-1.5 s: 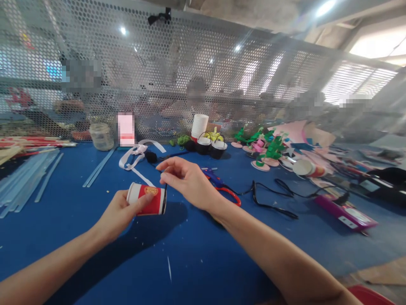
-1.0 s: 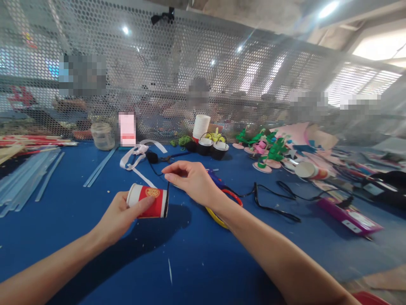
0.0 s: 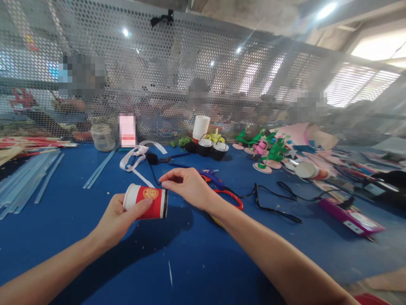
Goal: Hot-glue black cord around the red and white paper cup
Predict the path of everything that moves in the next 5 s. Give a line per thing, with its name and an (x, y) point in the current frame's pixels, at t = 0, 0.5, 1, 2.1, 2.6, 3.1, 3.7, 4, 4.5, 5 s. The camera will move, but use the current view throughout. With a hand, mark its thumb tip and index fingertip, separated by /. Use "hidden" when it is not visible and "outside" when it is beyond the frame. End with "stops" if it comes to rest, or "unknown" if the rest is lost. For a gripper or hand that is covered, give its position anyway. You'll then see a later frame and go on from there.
red and white paper cup: (147, 202) (146, 202) (140, 195) (145, 194) (144, 193) (144, 200) (148, 206) (147, 205) (147, 202) (143, 197)
black cord with wound ball: (160, 182) (158, 184) (153, 177) (162, 181) (163, 180) (159, 181) (145, 183) (145, 182) stops
blue hot glue gun: (214, 179) (214, 179) (214, 179) (214, 179) (214, 179) (214, 179) (214, 179) (214, 179) (205, 166) (194, 183)
left hand: (154, 199)/(152, 204) (155, 197)/(152, 200) (144, 182)/(146, 185) (152, 199)/(156, 200) (147, 190)/(152, 193) (148, 191)/(150, 197) (156, 199)/(154, 207) (154, 196)/(155, 205) (153, 195)/(155, 202) (150, 190)/(153, 196)
right hand: (163, 184)/(159, 183) (162, 185)/(158, 184) (164, 183)/(161, 188) (165, 180)/(165, 188) (165, 185)/(166, 191) (165, 174)/(160, 181) (161, 179)/(149, 180) (198, 159)/(196, 161) (208, 176)/(207, 168) (190, 196)/(190, 198)

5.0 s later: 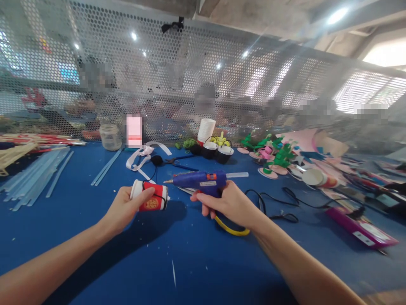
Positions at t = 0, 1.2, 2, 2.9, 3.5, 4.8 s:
blue hot glue gun: (203, 182) (202, 193) (205, 190) (206, 191) (206, 192) (205, 195)
left hand: (156, 189)/(159, 195) (154, 188)/(156, 196) (157, 194)/(160, 202) (157, 196)/(159, 208) (156, 194)/(157, 204) (155, 190)/(157, 197)
right hand: (196, 196)/(195, 198) (197, 201)/(201, 207) (198, 199)/(198, 203) (202, 199)/(202, 207) (201, 200)/(207, 209) (201, 203)/(205, 209)

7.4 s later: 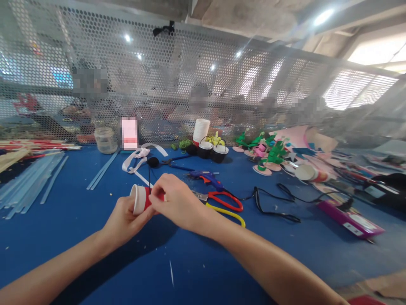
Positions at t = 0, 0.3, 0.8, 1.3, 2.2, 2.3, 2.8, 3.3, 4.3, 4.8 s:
black cord with wound ball: (150, 184) (165, 174) (164, 177) (161, 181) (155, 181) (157, 185) (158, 186) (157, 187) (157, 187) (161, 184)
left hand: (156, 208)/(145, 222) (156, 197)/(155, 203) (157, 201)/(155, 212) (153, 201)/(153, 206) (146, 182)/(148, 187) (146, 183)/(149, 186) (149, 187)/(150, 187) (147, 187)/(150, 186) (148, 186)/(150, 188) (153, 188)/(156, 187)
right hand: (154, 195)/(156, 199) (166, 178)/(163, 174) (166, 177)/(162, 176) (166, 182)/(161, 181) (170, 182)/(166, 186) (166, 188)/(163, 193) (164, 194)/(162, 199) (164, 198)/(162, 201) (164, 199)/(162, 202) (167, 192)/(165, 197)

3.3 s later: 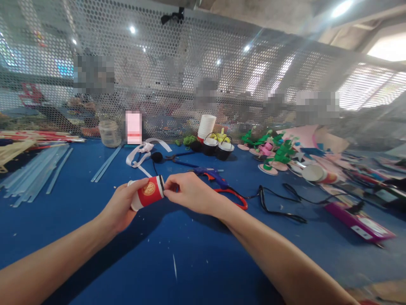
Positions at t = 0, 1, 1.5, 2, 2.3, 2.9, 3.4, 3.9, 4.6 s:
red and white paper cup: (147, 192) (147, 192) (150, 187) (151, 187) (151, 187) (151, 188) (152, 206) (155, 211) (150, 209)
black cord with wound ball: (161, 181) (161, 181) (165, 178) (166, 178) (166, 178) (167, 177) (158, 180) (158, 170) (164, 170)
left hand: (151, 180)/(154, 180) (152, 180)/(154, 182) (157, 182)/(160, 181) (160, 184)/(161, 181) (160, 185)/(161, 181) (151, 175)/(157, 180) (158, 195)/(157, 204) (161, 202)/(158, 213) (157, 199)/(159, 210)
right hand: (167, 192)/(166, 195) (168, 193)/(166, 196) (171, 187)/(169, 191) (172, 186)/(172, 190) (173, 189)/(173, 192) (172, 193)/(173, 193) (178, 176)/(177, 184) (157, 136)/(148, 148) (154, 149)/(156, 150)

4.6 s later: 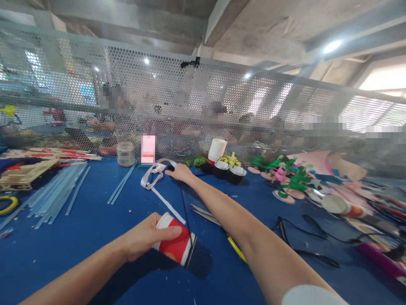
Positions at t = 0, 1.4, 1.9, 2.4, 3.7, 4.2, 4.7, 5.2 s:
red and white paper cup: (174, 240) (178, 237) (176, 234) (176, 230) (178, 232) (176, 226) (177, 227) (172, 221)
black cord with wound ball: (181, 193) (170, 206) (178, 200) (179, 201) (188, 198) (186, 196) stops
blue hot glue gun: (244, 211) (244, 211) hidden hidden (222, 196) (223, 187) (232, 210) (226, 219)
left hand: (182, 229)/(183, 241) (185, 225)/(185, 236) (179, 212)/(179, 231) (180, 213)/(179, 228) (180, 218)/(180, 239) (178, 215)/(179, 235) (181, 220)/(178, 243) (176, 212)/(178, 227)
right hand: (169, 169)/(170, 170) (167, 190)/(160, 210) (126, 133)/(127, 148) unknown

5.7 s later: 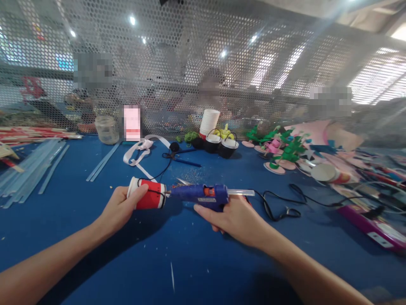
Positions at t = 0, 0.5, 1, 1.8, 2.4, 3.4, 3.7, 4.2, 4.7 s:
left hand: (152, 187)/(155, 201) (152, 191)/(142, 213) (150, 194)/(141, 215) (150, 198)/(143, 217) (152, 198)/(150, 217) (153, 195)/(153, 215) (153, 194)/(148, 216) (152, 194)/(146, 215) (150, 194)/(147, 214)
right hand: (196, 208)/(201, 212) (197, 208)/(201, 214) (198, 205)/(201, 212) (201, 207)/(211, 218) (201, 205)/(209, 217) (201, 207)/(202, 212) (201, 208)/(205, 215) (202, 207)/(214, 219) (202, 209)/(211, 219)

